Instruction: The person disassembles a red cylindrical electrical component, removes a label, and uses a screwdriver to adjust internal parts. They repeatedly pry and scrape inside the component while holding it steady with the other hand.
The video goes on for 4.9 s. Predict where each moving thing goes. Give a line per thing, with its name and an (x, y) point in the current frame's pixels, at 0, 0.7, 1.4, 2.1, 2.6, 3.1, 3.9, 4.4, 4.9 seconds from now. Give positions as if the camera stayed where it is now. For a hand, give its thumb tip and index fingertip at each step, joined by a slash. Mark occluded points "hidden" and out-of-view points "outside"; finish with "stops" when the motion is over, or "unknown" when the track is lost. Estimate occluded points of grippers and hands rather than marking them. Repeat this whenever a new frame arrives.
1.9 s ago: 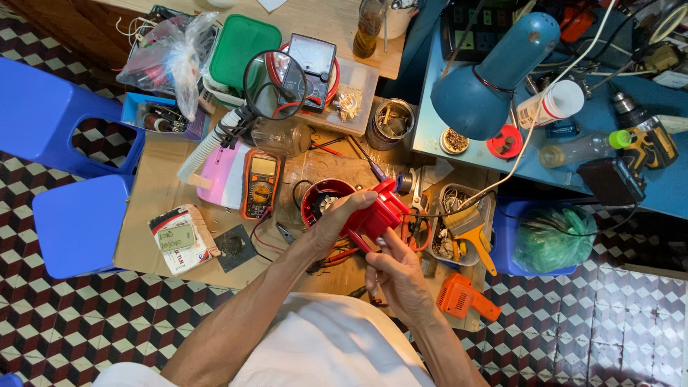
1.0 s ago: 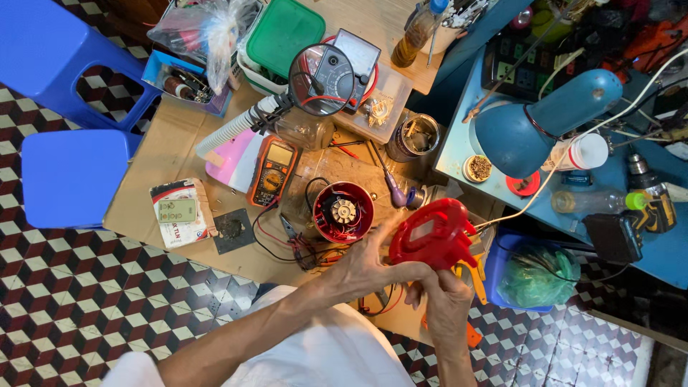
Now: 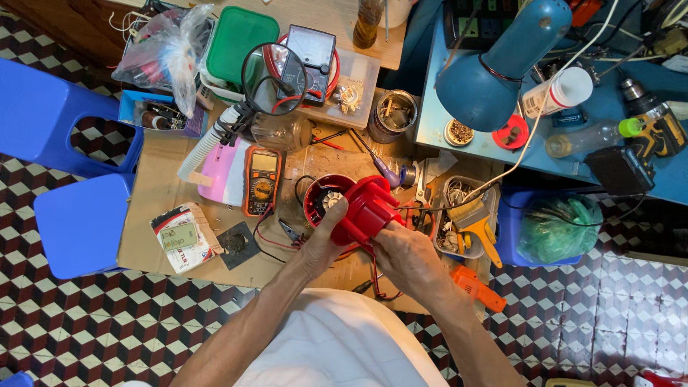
red plastic base cover with label: (368, 212) (390, 219) (378, 231) (370, 248) (321, 198) (300, 185) (291, 186) (294, 199) (261, 214)
small crumpled grey-white wad: hidden hidden hidden hidden (380, 222) (380, 187) (357, 182) stops
left hand: (339, 196)/(377, 195) (373, 225)/(395, 194) (368, 230)/(379, 206) (368, 271)/(378, 218) (284, 180)/(322, 177) (255, 162)/(312, 166) (245, 165)/(308, 168) (243, 174)/(308, 176) (212, 193)/(275, 190)
right hand: (374, 242)/(369, 233) (396, 241)/(386, 234) (372, 254)/(365, 246) (371, 258)/(364, 245) (391, 227)/(387, 223) (389, 180)/(387, 176) (386, 189)/(386, 184) (388, 211)/(382, 207) (379, 234)/(374, 229)

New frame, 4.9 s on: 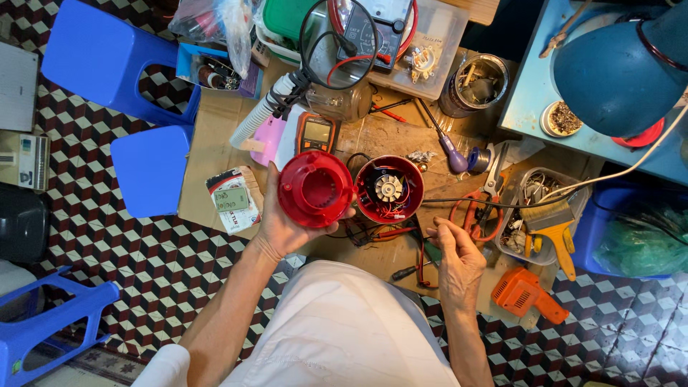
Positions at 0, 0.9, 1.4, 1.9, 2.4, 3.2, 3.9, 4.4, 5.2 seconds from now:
red plastic base cover with label: (315, 189) (454, 244) (448, 249) (447, 248) (453, 236) (455, 232) (451, 234) (454, 238) (444, 213)
red cylindrical motor housing with white fan: (388, 189) (388, 189) (391, 191) (390, 192) (394, 187) (406, 181) (406, 180) (406, 180) (411, 174)
left hand: (266, 162)/(332, 164) (384, 201)/(399, 235) (368, 170)/(366, 151) (368, 178)/(375, 150) (368, 185)/(360, 161) (378, 192)/(369, 180) (378, 191)/(361, 178) (373, 187)/(361, 176) (411, 174)/(453, 193)
right hand: (444, 227)/(438, 219) (491, 233)/(475, 221) (487, 239)/(473, 228) (484, 240)/(472, 228) (492, 234)/(475, 221) (493, 228)/(476, 213) (491, 228)/(473, 215) (489, 234)/(478, 221) (424, 237)/(458, 208)

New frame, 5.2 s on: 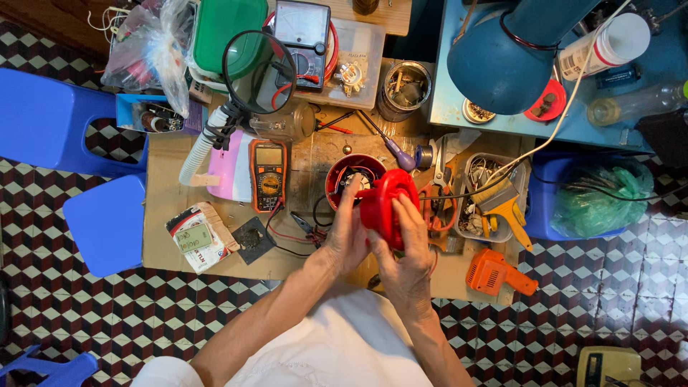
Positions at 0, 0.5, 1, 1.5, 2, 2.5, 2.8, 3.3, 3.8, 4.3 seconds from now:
red plastic base cover with label: (389, 210) (371, 215) (364, 220) (367, 220) (368, 222) (414, 239) (407, 244) (431, 240) (423, 245) (424, 221)
red cylindrical motor housing with white fan: (354, 178) (354, 178) (354, 178) (354, 178) (354, 178) (354, 178) (354, 178) (354, 178) (351, 177) (366, 154)
left hand: (353, 179)/(398, 189) (345, 179)/(379, 178) (342, 182)/(376, 182) (345, 185)/(381, 187) (347, 189)/(381, 189) (390, 203)/(421, 209) (381, 209)/(409, 214) (326, 196)/(317, 179) (334, 200)/(334, 179) (350, 185)/(343, 172)
right hand: (374, 234)/(398, 202) (401, 233)/(431, 199) (400, 230)/(425, 197) (395, 231)/(415, 199) (396, 231)/(415, 202) (416, 251)/(446, 213) (415, 256)/(439, 220) (446, 252)/(445, 225) (444, 250)/(433, 230) (439, 223)/(429, 208)

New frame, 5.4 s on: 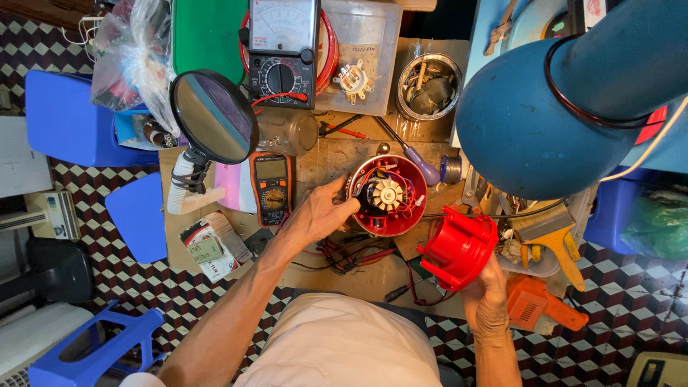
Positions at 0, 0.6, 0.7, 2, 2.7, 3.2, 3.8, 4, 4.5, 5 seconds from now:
red plastic base cover with label: (459, 248) (458, 248) (458, 249) (492, 260) (490, 256) (491, 256) (493, 266) (490, 262) (486, 258) (472, 252)
red cylindrical motor housing with white fan: (387, 196) (384, 200) (385, 201) (391, 201) (390, 199) (385, 201) (385, 206) (386, 205) (379, 206) (372, 199)
left hand: (355, 203)/(358, 174) (352, 208)/(352, 164) (351, 208)/(351, 164) (360, 215)/(357, 173) (359, 212)/(358, 187) (354, 214)/(349, 198) (353, 219)/(352, 194) (355, 217)/(352, 193) (349, 219)/(348, 195) (380, 267)/(385, 239)
right hand: (484, 263)/(469, 233) (486, 264)/(470, 232) (487, 265)/(470, 232) (538, 253)/(478, 223) (537, 251)/(478, 220) (538, 253)/(476, 221) (541, 265)/(474, 226) (534, 261)/(475, 224) (531, 246)/(466, 217) (523, 252)/(458, 216)

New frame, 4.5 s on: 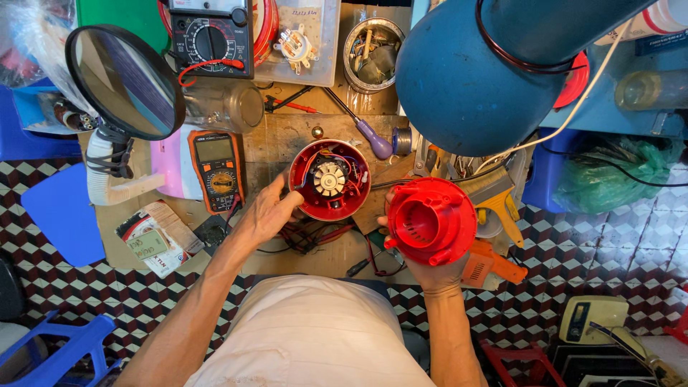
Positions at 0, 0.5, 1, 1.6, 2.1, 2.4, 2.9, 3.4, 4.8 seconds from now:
red plastic base cover with label: (431, 221) (418, 217) (402, 211) (404, 211) (351, 222) (329, 217) (323, 213) (319, 214) (430, 204)
left hand: (299, 194)/(297, 171) (331, 238)/(333, 209) (370, 248)/(373, 233) (251, 179)/(247, 164) (281, 218)/(278, 188) (315, 256)/(285, 193) (298, 241)/(290, 213) (292, 235)/(290, 211) (305, 204)/(280, 154)
right hand: (470, 206)/(412, 184) (462, 211)/(404, 183) (441, 210)/(408, 192) (426, 214)/(408, 198) (349, 241)/(390, 193) (324, 239)/(377, 199) (322, 242)/(364, 204) (322, 247)/(360, 208) (461, 223)/(452, 216)

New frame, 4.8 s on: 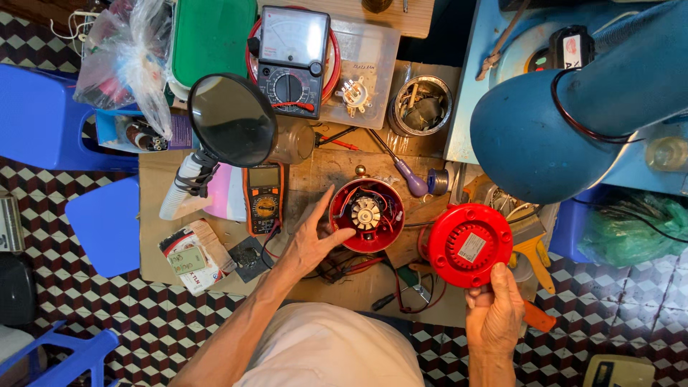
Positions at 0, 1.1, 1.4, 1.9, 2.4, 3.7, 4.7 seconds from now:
red cylindrical motor housing with white fan: (365, 215) (372, 206) (373, 198) (380, 187) (377, 184) (368, 203) (369, 207)
left hand: (351, 235)/(330, 187) (347, 204)/(338, 179) (348, 199)/(338, 177) (356, 187)/(340, 169) (354, 181)/(340, 166) (340, 201)/(334, 180) (340, 205)/(335, 182)
right hand: (502, 267)/(491, 259) (502, 261)/(491, 252) (501, 261)/(490, 250) (498, 261)/(489, 251) (497, 258)/(487, 251) stops

